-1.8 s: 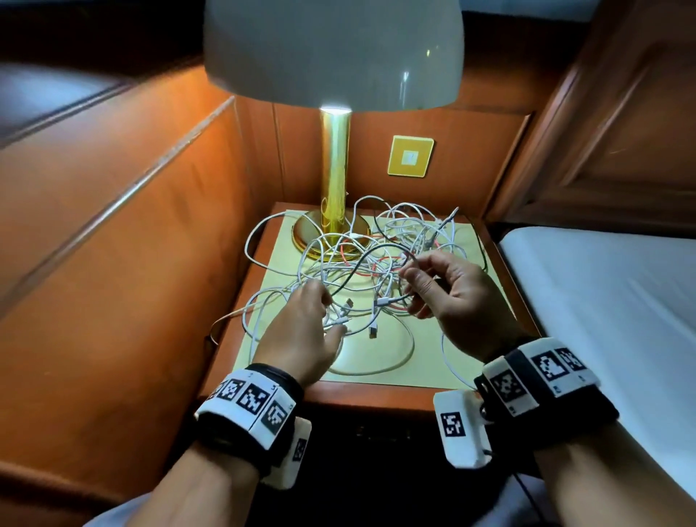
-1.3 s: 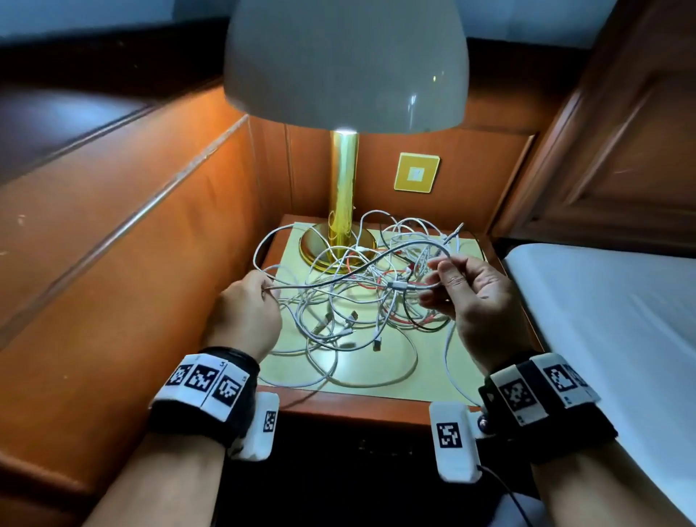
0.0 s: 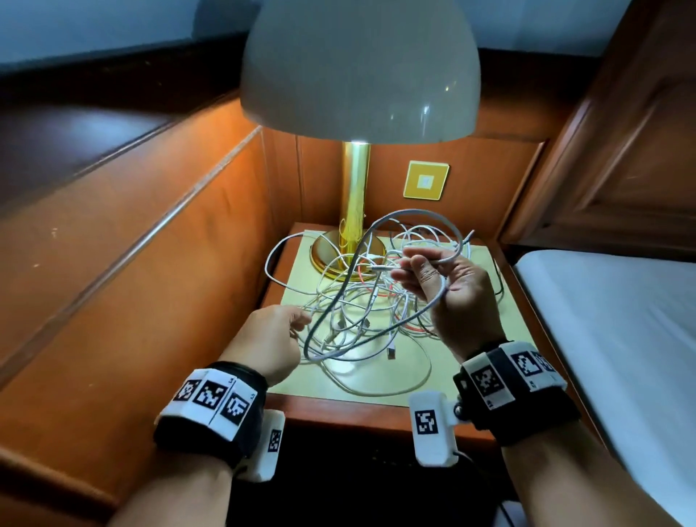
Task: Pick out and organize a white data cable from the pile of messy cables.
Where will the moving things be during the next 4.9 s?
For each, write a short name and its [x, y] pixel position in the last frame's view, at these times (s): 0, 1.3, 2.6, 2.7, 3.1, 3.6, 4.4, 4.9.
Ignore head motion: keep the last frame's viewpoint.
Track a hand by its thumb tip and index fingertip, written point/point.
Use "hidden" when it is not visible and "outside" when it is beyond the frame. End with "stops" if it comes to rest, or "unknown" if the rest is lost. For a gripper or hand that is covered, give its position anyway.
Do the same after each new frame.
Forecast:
white data cable: [364, 239] [417, 292] [465, 341] [469, 348] [413, 323] [491, 227] [511, 386] [452, 433]
left hand: [284, 334]/[313, 319] [302, 266]/[315, 262] [374, 394]/[374, 395] [377, 375]/[379, 380] [361, 275]/[359, 282] [402, 121]/[400, 132] [332, 306]/[336, 345] [454, 433]/[452, 376]
right hand: [414, 261]/[405, 256] [483, 261]/[485, 241] [501, 268]/[498, 269] [495, 282]/[494, 283] [436, 298]/[443, 280] [530, 273]/[543, 239] [565, 398]/[555, 427] [490, 411]/[480, 449]

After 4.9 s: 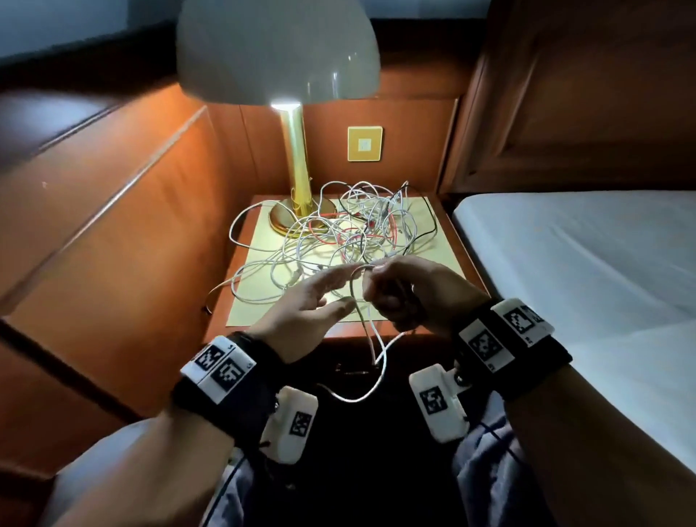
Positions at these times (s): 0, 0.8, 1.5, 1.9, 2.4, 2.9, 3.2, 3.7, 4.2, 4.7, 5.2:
white data cable: [357, 299] [361, 239] [358, 301] [359, 310] [350, 294] [353, 287] [345, 291] [347, 288] [347, 288] [343, 282] [342, 286]
left hand: [359, 299]/[364, 271] [326, 273]/[331, 272] [355, 297]/[349, 305] [338, 344]/[318, 354] [334, 308]/[341, 305] [342, 279]/[354, 290] [339, 279]/[346, 292] [340, 278]/[346, 283] [333, 273]/[334, 275] [332, 272]/[333, 275] [326, 269]/[329, 267]
right hand: [373, 274]/[368, 297] [404, 237]/[389, 239] [365, 297]/[356, 300] [395, 251]/[386, 261] [372, 275]/[378, 292] [370, 270]/[378, 282] [359, 268]/[357, 290] [360, 268]/[353, 281] [362, 280]/[368, 289] [363, 270]/[358, 277] [361, 270]/[359, 289]

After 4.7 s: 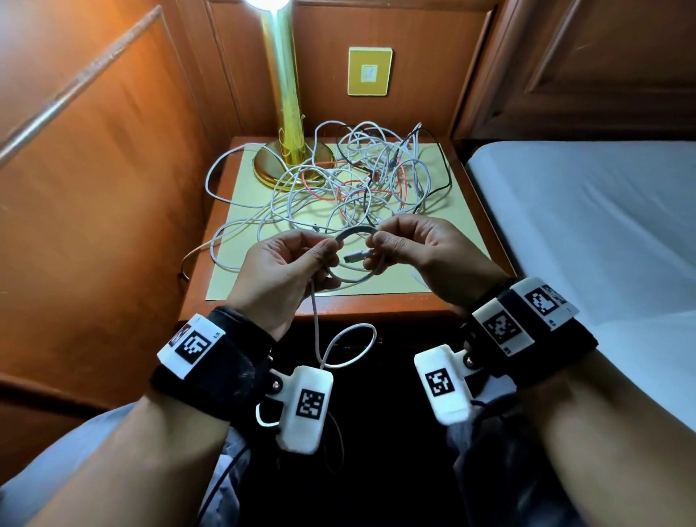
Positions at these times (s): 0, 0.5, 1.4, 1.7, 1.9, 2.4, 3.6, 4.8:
white data cable: [350, 255] [348, 260] [355, 225] [380, 250] [383, 253] [372, 265] [352, 255] [373, 231]
left hand: [336, 244]/[337, 247] [328, 238]/[332, 237] [322, 246]/[330, 250] [358, 270]/[365, 267] [355, 272]/[369, 264] [366, 259]/[351, 235] [342, 236]/[340, 244] [357, 264]/[358, 262]
right hand: [375, 240]/[369, 249] [372, 240]/[370, 264] [429, 197]/[411, 203] [387, 232]/[375, 225] [384, 245]/[374, 244] [385, 245]/[387, 268] [369, 233]/[359, 255] [396, 218]/[388, 232]

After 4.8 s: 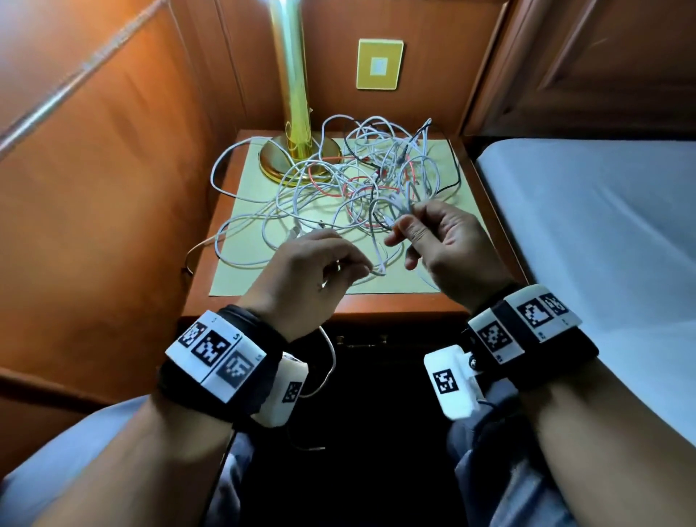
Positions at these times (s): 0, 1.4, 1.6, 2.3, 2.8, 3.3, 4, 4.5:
white data cable: [381, 230] [351, 269] [353, 268] [404, 213] [353, 278] [366, 271] [360, 262] [423, 209]
left hand: [364, 264]/[365, 262] [344, 230]/[341, 245] [344, 227]/[345, 242] [349, 272]/[357, 273] [343, 232]/[343, 234] [340, 234]/[333, 244] [343, 239]/[353, 239] [282, 212]/[291, 207]
right hand: [405, 217]/[397, 231] [367, 247]/[356, 261] [377, 241]/[362, 260] [418, 209]/[408, 217] [367, 261]/[369, 274] [379, 234]/[381, 260] [383, 235]/[381, 259] [451, 191]/[445, 210]

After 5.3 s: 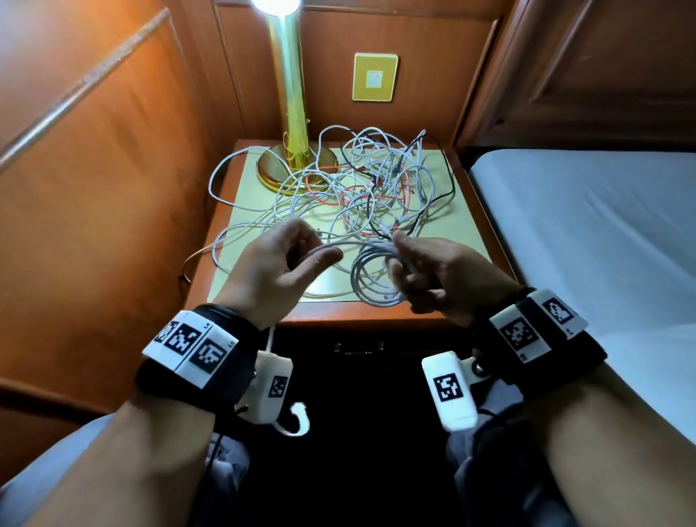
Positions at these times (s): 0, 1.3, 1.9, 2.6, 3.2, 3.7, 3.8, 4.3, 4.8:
white data cable: [378, 274] [386, 255] [392, 237] [376, 294] [430, 232] [412, 231] [412, 233] [408, 237] [372, 256]
left hand: [345, 249]/[319, 254] [320, 240]/[328, 234] [386, 300]/[390, 302] [373, 284]/[343, 291] [313, 261]/[320, 252] [352, 304]/[368, 303] [338, 295]/[356, 294] [326, 264]/[335, 266] [328, 248]/[334, 247]
right hand: [391, 237]/[397, 267] [407, 213]/[421, 248] [392, 231]/[392, 253] [380, 251]/[390, 282] [460, 198]/[458, 224] [429, 207]/[423, 225] [428, 208]/[424, 230] [428, 211]/[424, 236] [397, 225]/[398, 253]

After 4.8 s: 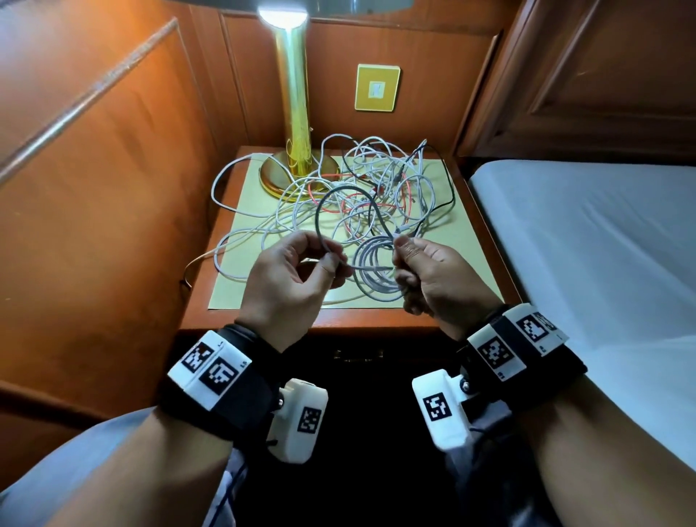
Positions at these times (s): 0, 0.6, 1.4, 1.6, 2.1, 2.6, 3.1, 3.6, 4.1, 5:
white data cable: [374, 264] [371, 275] [358, 295] [365, 285] [421, 237] [420, 246] [368, 277] [374, 274] [367, 287] [343, 274]
left hand: [331, 255]/[336, 254] [351, 265]/[335, 254] [352, 284]/[354, 266] [359, 275]/[360, 266] [304, 275]/[316, 284] [353, 292]/[346, 282] [342, 257]/[333, 257] [352, 271]/[348, 268] [362, 282]/[336, 269] [344, 264]/[337, 266]
right hand: [399, 234]/[400, 261] [386, 240]/[391, 266] [362, 259]/[371, 289] [378, 247]/[383, 273] [449, 207]/[451, 234] [433, 218]/[426, 232] [379, 251]/[381, 272] [384, 244]/[392, 270] [373, 254]/[389, 277] [363, 265]/[369, 252]

